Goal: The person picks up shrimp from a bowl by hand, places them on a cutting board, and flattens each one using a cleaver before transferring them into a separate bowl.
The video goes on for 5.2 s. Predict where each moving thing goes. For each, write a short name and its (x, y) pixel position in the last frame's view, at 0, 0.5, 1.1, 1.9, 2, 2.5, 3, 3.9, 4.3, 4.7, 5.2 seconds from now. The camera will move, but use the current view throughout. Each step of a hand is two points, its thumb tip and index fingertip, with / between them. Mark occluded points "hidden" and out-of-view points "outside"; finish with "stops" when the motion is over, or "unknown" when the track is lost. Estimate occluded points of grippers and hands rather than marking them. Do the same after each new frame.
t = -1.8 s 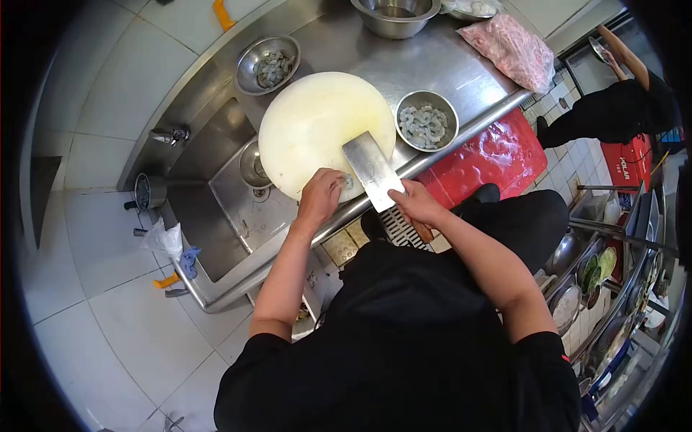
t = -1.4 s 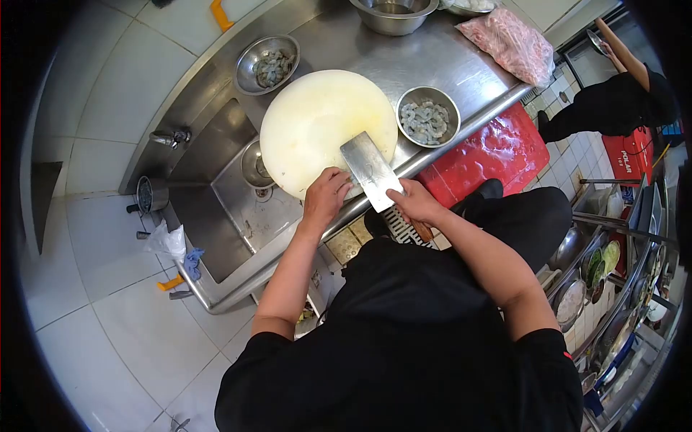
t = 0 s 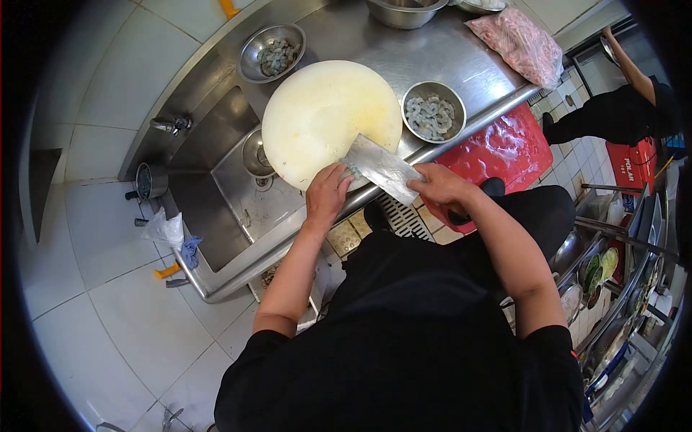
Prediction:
steel cleaver with wooden handle: (387, 173) (433, 133) (500, 93) (492, 85) (476, 94) (384, 168) (376, 167) (373, 164) (392, 157) (436, 127) (512, 89)
raw peeled shrimp: (351, 172) (352, 170) (344, 66) hidden hidden hidden hidden hidden hidden hidden hidden
raw peeled shrimp: hidden hidden hidden (398, 118) (381, 144) (352, 165) (352, 165) (349, 167) (352, 165) (339, 152) (367, 80)
left hand: (351, 178)/(344, 166) (343, 170)/(346, 161) (354, 71)/(347, 60) (397, 121)/(395, 115) (374, 141)/(375, 136) (348, 169)/(350, 161) (352, 169)/(350, 160) (350, 172)/(344, 162) (347, 168)/(344, 157) (331, 154)/(331, 151) (376, 85)/(371, 73)
right hand: (409, 185)/(408, 178) (456, 151)/(460, 148) (509, 120)/(505, 117) (501, 113)/(502, 116) (489, 118)/(487, 120) (398, 182)/(398, 186) (387, 181)/(387, 185) (390, 176)/(392, 172) (412, 173)/(420, 170) (457, 149)/(461, 144) (515, 113)/(509, 113)

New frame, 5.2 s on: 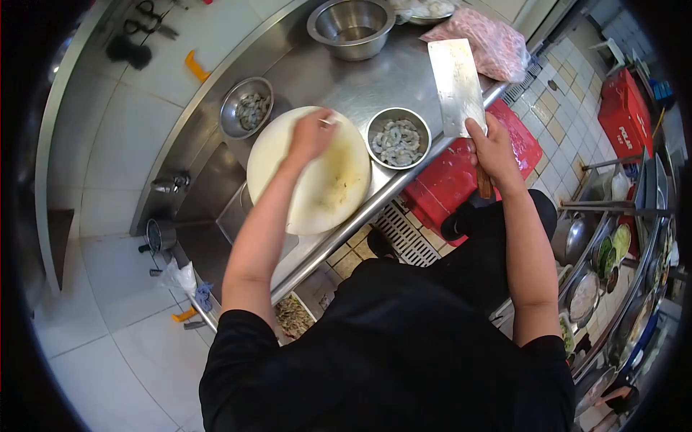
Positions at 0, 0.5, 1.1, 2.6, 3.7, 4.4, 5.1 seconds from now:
steel cleaver with wooden handle: (460, 97) (466, 92) (397, 142) (353, 201) (362, 185) (449, 108) (467, 91)
raw peeled shrimp: hidden (398, 135) (322, 197) (324, 198) (327, 196) (246, 118) hidden
left hand: (336, 125)/(331, 114) (399, 138)/(395, 129) (313, 200)/(314, 187) (327, 204)/(320, 195) (323, 203)/(320, 192) (257, 122)/(248, 112) (392, 142)/(387, 136)
right hand: (467, 121)/(463, 122) (471, 116)/(468, 115) (415, 156)/(415, 157) (366, 214)/(370, 213) (380, 198)/(391, 193) (460, 132)/(456, 131) (474, 114)/(471, 115)

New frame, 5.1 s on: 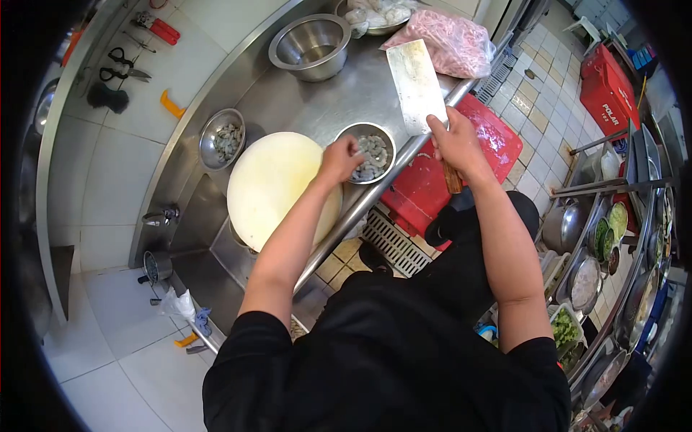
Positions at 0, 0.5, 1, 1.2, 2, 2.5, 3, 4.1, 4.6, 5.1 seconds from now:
steel cleaver with wooden handle: (419, 96) (341, 187) (325, 219) (323, 216) (320, 219) (320, 217) (318, 214) (380, 212) (421, 230) (422, 231)
raw peeled shrimp: (360, 152) (299, 221) (300, 223) (302, 224) (300, 224) (300, 226) (301, 225) (221, 160) hidden hidden
left hand: (359, 157)/(353, 152) (304, 227)/(298, 221) (298, 226)/(297, 217) (301, 226)/(297, 218) (301, 228)/(294, 221) (301, 230)/(293, 223) (300, 229)/(293, 223) (225, 163)/(216, 157) (368, 168)/(373, 161) (361, 149)/(356, 147)
right hand: (429, 118)/(428, 120) (356, 198)/(360, 200) (337, 230)/(342, 232) (334, 229)/(339, 230) (332, 230)/(339, 230) (335, 226)/(341, 221) (333, 220)/(338, 212) (390, 232)/(397, 228) (421, 257)/(422, 262) (419, 259)/(421, 259)

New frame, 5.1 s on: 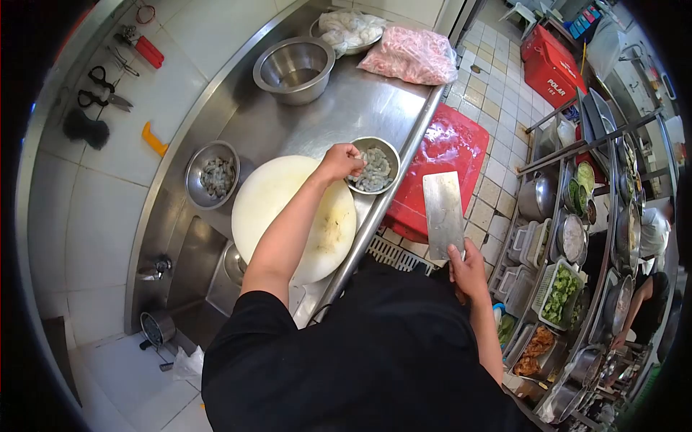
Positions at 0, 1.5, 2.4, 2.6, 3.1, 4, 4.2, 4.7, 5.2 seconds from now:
steel cleaver with wooden handle: (444, 222) (355, 230) (356, 231) (355, 228) (368, 222) (392, 210) (424, 195) (452, 202) (383, 218)
raw peeled shrimp: (361, 158) (329, 238) (330, 241) (331, 240) (332, 237) (230, 199) hidden hidden hidden
left hand: (364, 163)/(359, 162) (329, 239)/(327, 234) (333, 242)/(325, 238) (334, 242)/(326, 238) (329, 240)/(325, 231) (227, 203)/(223, 201) (221, 181)/(204, 173) (361, 180)/(364, 175) (321, 238)/(319, 239)
right hand: (450, 246)/(449, 247) (369, 238)/(369, 240) (376, 233)/(375, 225) (378, 228)/(374, 221) (391, 225)/(389, 220) (415, 219)/(417, 215) (442, 212)/(443, 209) (464, 220)/(462, 221) (403, 227)/(398, 227)

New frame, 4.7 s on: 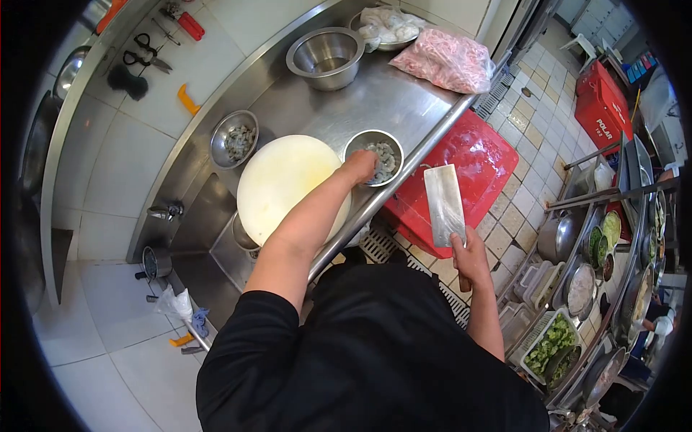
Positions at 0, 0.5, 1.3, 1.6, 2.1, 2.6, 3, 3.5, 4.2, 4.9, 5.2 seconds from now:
steel cleaver with wooden handle: (447, 213) (371, 211) (340, 215) (333, 212) (339, 217) (338, 217) (349, 209) (378, 204) (461, 210) (455, 207) (396, 199)
raw peeled shrimp: hidden (314, 217) (319, 221) (319, 223) (318, 225) (318, 224) (320, 221) (292, 202) hidden hidden hidden
raw peeled shrimp: hidden hidden hidden hidden hidden hidden hidden hidden hidden (348, 151) (310, 212)
left hand: (367, 172)/(372, 168) (313, 217)/(311, 218) (319, 225)/(316, 217) (319, 225)/(313, 217) (320, 229)/(312, 220) (320, 229)/(312, 220) (320, 228)/(312, 217) (292, 204)/(288, 203) (361, 167)/(363, 163) (350, 155)/(351, 149) (312, 214)/(308, 209)
right hand: (454, 234)/(453, 235) (387, 224)/(385, 224) (352, 225)/(355, 228) (347, 224)/(349, 225) (354, 227)/(358, 224) (356, 222)/(359, 217) (366, 219)/(369, 211) (395, 218)/(399, 214) (468, 230)/(467, 234) (462, 232)/(462, 229) (410, 216)/(408, 219)

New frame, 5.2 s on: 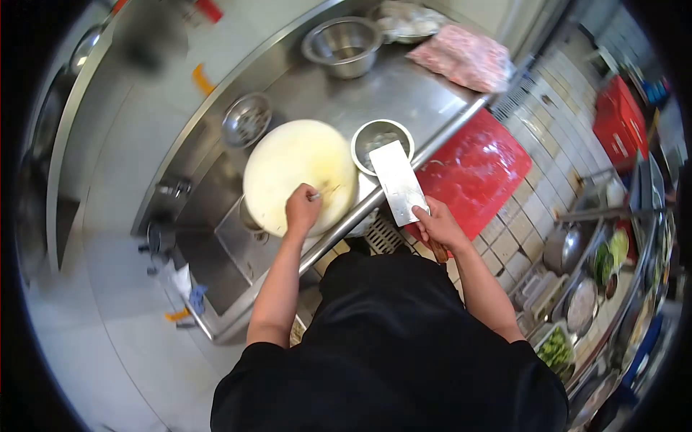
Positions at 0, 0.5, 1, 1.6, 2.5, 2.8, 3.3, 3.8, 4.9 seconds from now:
steel cleaver with wooden handle: (401, 190) (344, 208) (341, 204) (338, 206) (382, 199) (429, 198) (472, 211) (454, 206) (345, 204)
raw peeled shrimp: (315, 197) (317, 211) (319, 211) (323, 214) (322, 211) (262, 142) hidden hidden hidden
raw peeled shrimp: hidden hidden hidden hidden hidden hidden hidden (335, 157) (321, 203)
left hand: (317, 198)/(313, 194) (313, 213)/(313, 206) (322, 215)/(319, 209) (324, 216)/(318, 209) (317, 210)/(318, 204) (261, 147)/(257, 144) (371, 157)/(376, 152) (339, 161)/(336, 160) (320, 205)/(318, 198)
right hand: (413, 208)/(412, 212) (358, 218)/(359, 221) (353, 216)/(354, 217) (352, 215)/(354, 216) (400, 213)/(405, 208) (441, 220)/(444, 221) (475, 233)/(473, 234) (461, 227)/(459, 226) (359, 214)/(358, 217)

